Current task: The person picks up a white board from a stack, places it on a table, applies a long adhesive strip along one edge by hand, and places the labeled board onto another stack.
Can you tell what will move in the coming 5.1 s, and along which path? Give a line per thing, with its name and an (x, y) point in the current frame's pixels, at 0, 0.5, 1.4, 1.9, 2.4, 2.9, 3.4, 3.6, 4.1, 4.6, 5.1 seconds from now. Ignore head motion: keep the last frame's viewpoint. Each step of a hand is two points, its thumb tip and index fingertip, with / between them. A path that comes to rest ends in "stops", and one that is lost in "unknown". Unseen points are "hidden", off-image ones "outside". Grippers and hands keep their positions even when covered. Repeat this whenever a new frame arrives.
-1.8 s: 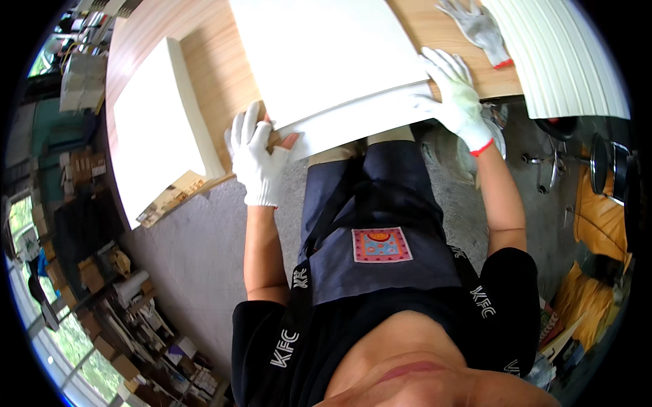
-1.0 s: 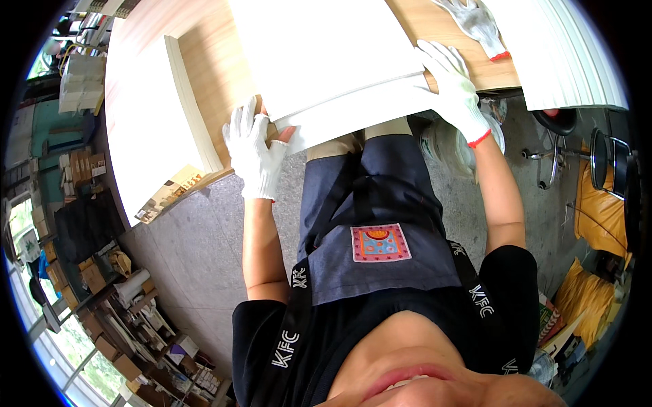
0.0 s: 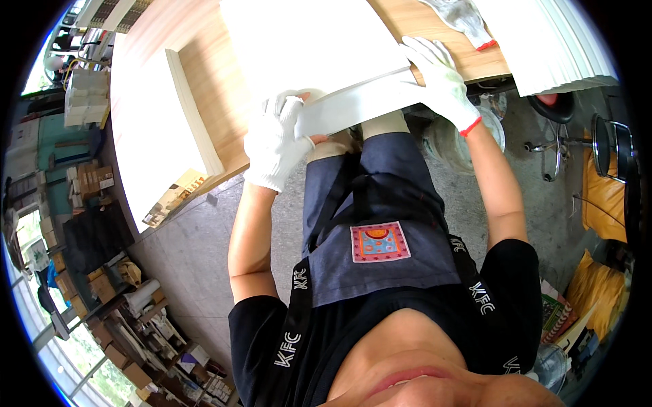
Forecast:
white sheet bundle with printed edge: (310, 41) (307, 37) (310, 30) (303, 45) (336, 40) (324, 29) (325, 45) (317, 42) (316, 40) (292, 13) (265, 61)
spare white glove with red cuff: (461, 17) (461, 17) (461, 17) (431, 24) (286, 113) (267, 127) (401, 60) (436, 31) (450, 36) stops
left hand: (319, 139)/(307, 99) (291, 104)/(292, 95) (289, 99)/(313, 70) (310, 87)/(332, 59) (339, 75)/(345, 56) (359, 60)/(345, 52) (352, 68)/(346, 48) (338, 74)/(337, 48) (285, 122)/(297, 116) (280, 87)/(281, 82) (228, 141)/(223, 129)
right hand: (399, 79)/(403, 45) (367, 58)/(370, 52) (358, 63)/(366, 54) (432, 27)/(429, 19) (304, 122)/(289, 106) (292, 124)/(273, 115) (421, 64)/(411, 57) (440, 45)/(435, 26) (406, 64)/(384, 49) (384, 11)/(372, 7) outside

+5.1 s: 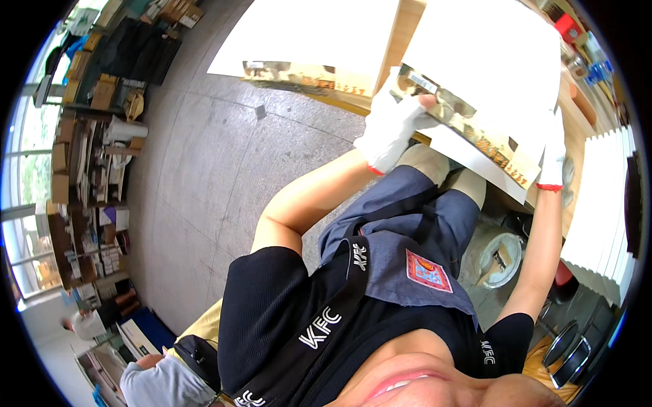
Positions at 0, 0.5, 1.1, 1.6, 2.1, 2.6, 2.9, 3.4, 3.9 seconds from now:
white sheet bundle with printed edge: (484, 83) (318, 30) (319, 32) (380, 20) stops
left hand: (422, 93)/(419, 81) (261, 63)/(249, 60) (265, 57)/(262, 59) (296, 31)/outside unknown
right hand: (544, 106)/(538, 90) (383, 25)/(397, 25) (390, 31)/(404, 33) (382, 42)/(387, 33) (486, 196)/(482, 186) (503, 217)/(495, 207) (502, 222)/(494, 212) (494, 233)/(488, 224) (583, 200)/(573, 176)

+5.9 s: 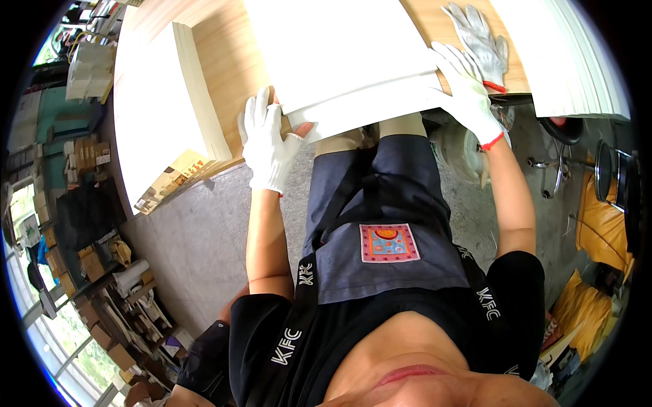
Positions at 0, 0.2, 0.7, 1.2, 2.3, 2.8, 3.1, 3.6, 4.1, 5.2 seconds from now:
white sheet bundle with printed edge: (336, 39) (336, 39) (336, 39) (334, 30) (330, 31) (328, 28) (331, 26) (329, 24) (357, 29) (346, 40)
spare white glove with red cuff: (481, 48) (481, 48) (481, 48) (481, 48) (481, 48) (481, 48) (481, 48) (474, 33) (360, 93) (427, 67)
left hand: (307, 124)/(278, 101) (306, 125)/(278, 101) (309, 123)/(282, 93) (338, 133)/(330, 87) (311, 87)/(301, 87) (308, 84)/(296, 87) (312, 85)/(302, 74) (364, 75)/(374, 55) (382, 66)/(371, 45) (374, 59)/(368, 46)
right hand: (428, 89)/(434, 51) (426, 87)/(432, 51) (427, 87)/(433, 50) (423, 86)/(431, 49) (399, 56)/(398, 51) (393, 54)/(396, 51) (390, 55)/(394, 49) (462, 37)/(466, 24) (385, 101)/(367, 83) (441, 69)/(434, 55)

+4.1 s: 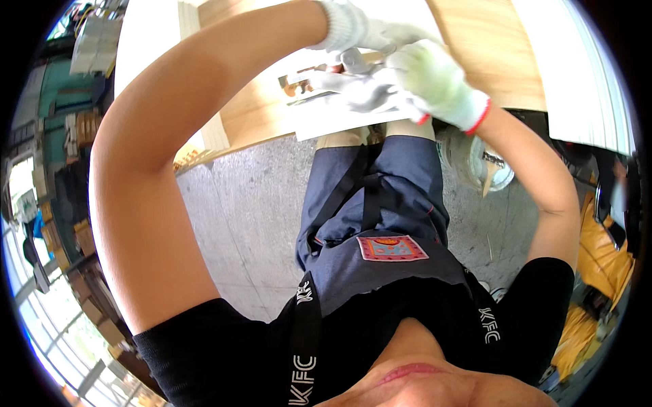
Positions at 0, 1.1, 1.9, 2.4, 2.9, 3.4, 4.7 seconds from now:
white sheet bundle with printed edge: (372, 20) (360, 31) (338, 12) outside (297, 17) (156, 102) (156, 95)
spare white glove with red cuff: (369, 90) (443, 69) (518, 62) stops
left hand: (395, 63)/(386, 39) (388, 55)/(382, 39) (332, 106)/(334, 94) (299, 63)/(307, 59) (232, 111)/(231, 94) (139, 169)/(142, 166) (142, 164)/(149, 161)
right hand: (394, 99)/(377, 79) (457, 72)/(451, 57) (450, 59)/(435, 34) (446, 5)/outside outside (182, 63)/(199, 48) (217, 138)/(217, 87)

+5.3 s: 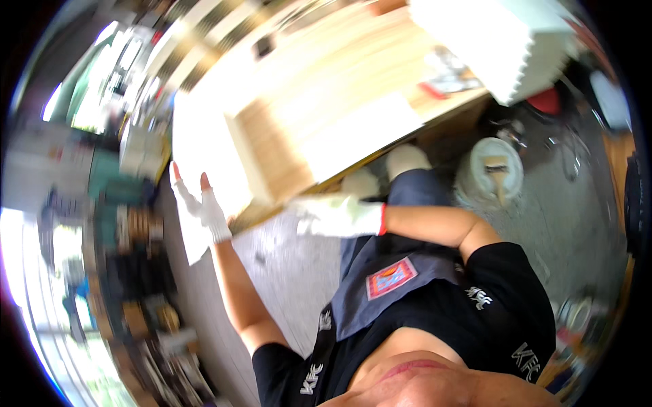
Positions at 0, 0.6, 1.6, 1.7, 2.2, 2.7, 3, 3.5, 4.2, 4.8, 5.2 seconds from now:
white sheet bundle with printed edge: (514, 15) outside (348, 73) (337, 94) (332, 100) stops
left hand: (207, 176)/(176, 163) outside/(477, 9) (277, 109)/(284, 97) (280, 133)/(285, 117) (316, 167)/(290, 154) (323, 178)/(303, 166) (323, 179)/(303, 162) (321, 178)/(303, 160) (324, 178)/(302, 161) (343, 178)/(329, 143) (333, 164)/(333, 154)
right hand: (310, 220)/(289, 202) (388, 205)/(373, 187) (415, 45)/(401, 59) (386, 66)/(385, 75) (392, 101)/(398, 79) (404, 129)/(407, 95) (407, 128)/(408, 94) (404, 129)/(405, 91) (407, 126)/(405, 93) (404, 126)/(403, 93) (388, 115)/(381, 100)

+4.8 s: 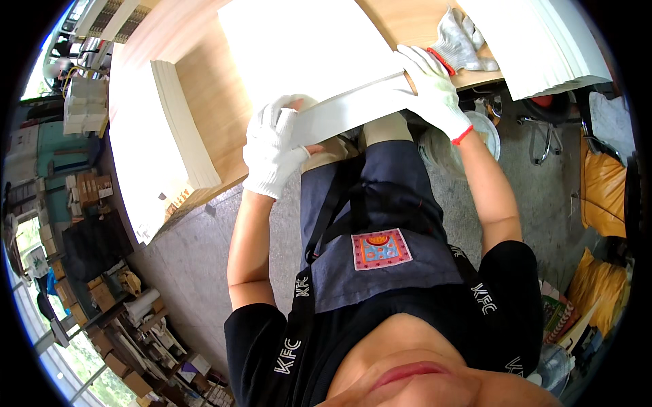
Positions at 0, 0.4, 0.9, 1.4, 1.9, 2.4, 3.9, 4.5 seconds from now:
left hand: (309, 145)/(295, 103) (299, 130)/(300, 117) (287, 104)/(281, 101) (283, 131)/(273, 121) (282, 138)/(260, 127) (284, 139)/(260, 124) (288, 102)/(278, 103) (287, 104)/(312, 76)
right hand: (392, 90)/(398, 51) (378, 77)/(372, 56) (360, 73)/(363, 58) (391, 89)/(393, 57) (391, 90)/(402, 56) (392, 89)/(402, 55) (356, 75)/(368, 56) (351, 72)/(362, 59)

